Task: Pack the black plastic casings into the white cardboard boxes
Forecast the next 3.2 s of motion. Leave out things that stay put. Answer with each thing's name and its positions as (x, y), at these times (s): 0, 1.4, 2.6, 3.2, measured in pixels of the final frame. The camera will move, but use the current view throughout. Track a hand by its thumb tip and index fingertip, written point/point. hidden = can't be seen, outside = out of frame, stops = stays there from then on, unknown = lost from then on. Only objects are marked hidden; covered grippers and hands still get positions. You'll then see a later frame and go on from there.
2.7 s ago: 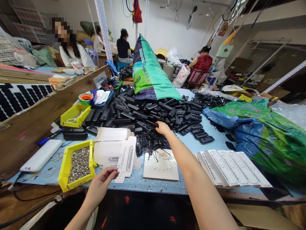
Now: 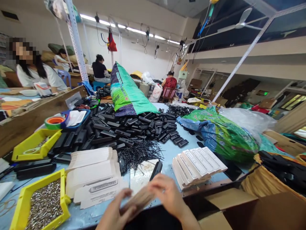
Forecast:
black plastic casing: (156, 171) (156, 171) (145, 176) (115, 188)
white cardboard box: (139, 200) (126, 202) (116, 187) (114, 192)
right hand: (151, 185)/(150, 186) (135, 201)/(137, 201) (146, 178)/(154, 166) unknown

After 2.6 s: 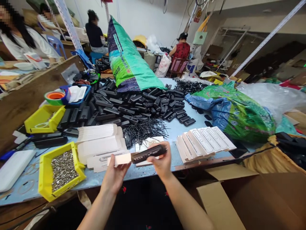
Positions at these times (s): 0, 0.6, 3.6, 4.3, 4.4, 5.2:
black plastic casing: (148, 154) (120, 161) hidden hidden hidden hidden
left hand: (114, 156)/(119, 152) (126, 166)/(117, 155) unknown

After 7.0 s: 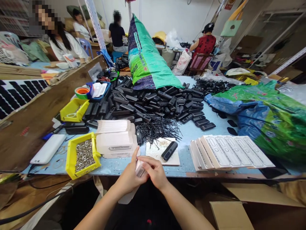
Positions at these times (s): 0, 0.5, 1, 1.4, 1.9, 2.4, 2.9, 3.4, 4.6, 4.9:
black plastic casing: (169, 151) (169, 151) (159, 151) (138, 163) hidden hidden hidden hidden hidden hidden
white cardboard box: (137, 172) (126, 158) (127, 159) (138, 165) (139, 156) (134, 157) (137, 153) (236, 147) hidden hidden
left hand: (147, 173)/(138, 148) (120, 153)/(123, 150) (119, 155)/(123, 151) (140, 171)/(132, 154) (139, 164)/(136, 146) (138, 162)/(134, 153) (142, 158)/(131, 141) (90, 151)/(91, 152) (144, 159)/(138, 156) (146, 162)/(137, 161)
right hand: (143, 165)/(136, 160) (171, 153)/(162, 149) (156, 154)/(155, 144) (152, 155)/(150, 146) (168, 142)/(165, 143) (140, 152)/(139, 146) (133, 166)/(132, 152) (226, 141)/(232, 132) (164, 142)/(164, 142) (166, 143)/(166, 143)

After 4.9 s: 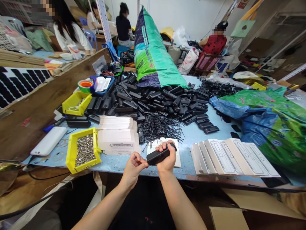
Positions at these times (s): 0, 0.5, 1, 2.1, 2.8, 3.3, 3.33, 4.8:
black plastic casing: (160, 154) (169, 153) (167, 152) (168, 153) (171, 155) (161, 168) (153, 166) hidden
white cardboard box: (120, 147) (124, 147) (122, 148) (138, 175) (129, 162) (142, 164) (146, 171) (148, 162)
left hand: (148, 162)/(138, 160) (128, 156)/(127, 145) (118, 152)/(121, 144) (144, 176)/(142, 155) (122, 151)/(125, 146) (145, 173)/(137, 154) (147, 177)/(138, 154) (148, 164)/(146, 149)
right hand: (169, 145)/(169, 145) (166, 149)/(168, 149) (168, 143)/(170, 140) (148, 162)/(141, 154) (165, 156)/(165, 149) (158, 172)/(160, 150) (160, 172)/(160, 150) (150, 153)/(146, 149)

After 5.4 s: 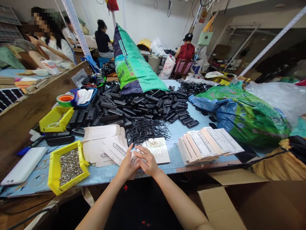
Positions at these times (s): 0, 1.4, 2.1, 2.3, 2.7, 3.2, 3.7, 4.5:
black plastic casing: hidden (144, 120) (155, 151) (157, 151) (157, 151) (155, 150) (155, 150) (160, 154)
white cardboard box: (116, 151) (116, 151) (116, 151) (120, 156) (112, 155) (118, 176) (122, 172) (115, 165)
left hand: (140, 161)/(131, 145) (127, 151)/(127, 151) (130, 162)/(131, 150) (115, 159)/(124, 147) (105, 156)/(112, 149) (126, 186)/(124, 161) (135, 174)/(124, 151) (107, 161)/(110, 155)
right hand: (133, 166)/(132, 153) (151, 122)/(153, 121) (152, 147)/(153, 149) (154, 148)/(155, 150) (160, 142)/(163, 139) (125, 177)/(125, 174) (130, 168)/(124, 162) (157, 156)/(155, 151)

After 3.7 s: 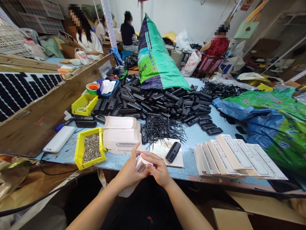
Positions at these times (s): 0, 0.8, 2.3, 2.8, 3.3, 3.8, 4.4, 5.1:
black plastic casing: (173, 151) (176, 156) (144, 153) hidden hidden hidden hidden hidden
white cardboard box: (140, 166) (130, 156) (143, 155) (143, 155) (144, 153) (264, 161) hidden hidden
black plastic casing: hidden hidden hidden hidden hidden hidden (165, 134) (176, 152)
left hand: (148, 170)/(140, 145) (124, 150)/(126, 146) (144, 161)/(143, 146) (144, 160)/(143, 150) (147, 155)/(137, 139) unknown
right hand: (147, 164)/(141, 156) (172, 158)/(170, 152) (150, 150)/(151, 145) (147, 150)/(144, 145) (137, 170)/(143, 147) (266, 151)/(278, 146) (165, 130)/(169, 130) (175, 146)/(178, 142)

